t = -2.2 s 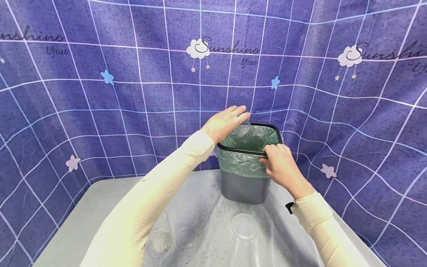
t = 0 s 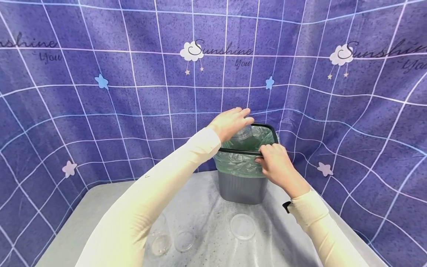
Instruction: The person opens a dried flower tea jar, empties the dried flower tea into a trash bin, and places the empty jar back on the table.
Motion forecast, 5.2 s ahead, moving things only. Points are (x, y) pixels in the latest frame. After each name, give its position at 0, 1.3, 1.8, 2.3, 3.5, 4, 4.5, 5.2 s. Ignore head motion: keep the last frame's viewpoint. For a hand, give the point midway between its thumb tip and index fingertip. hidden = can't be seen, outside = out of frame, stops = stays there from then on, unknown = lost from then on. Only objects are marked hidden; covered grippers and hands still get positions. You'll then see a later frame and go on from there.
clear plastic jar: (242, 129) (234, 121) (234, 117) (230, 116) (214, 153) (215, 183) (216, 204) (217, 217)
left hand: (238, 123) (226, 118) (226, 118) (224, 121) (214, 156) (213, 184) (214, 204) (210, 221)

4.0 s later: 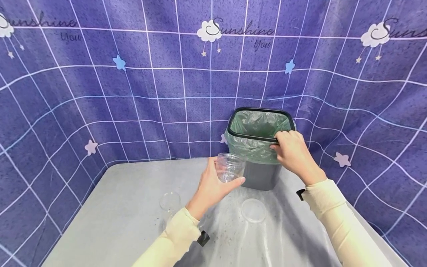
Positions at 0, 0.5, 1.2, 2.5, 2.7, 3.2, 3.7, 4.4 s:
clear plastic jar: (230, 168) (230, 189) (229, 202) (226, 207) stops
left hand: (228, 169) (227, 189) (222, 204) (221, 209) (221, 208) (220, 206) (218, 195) (208, 180)

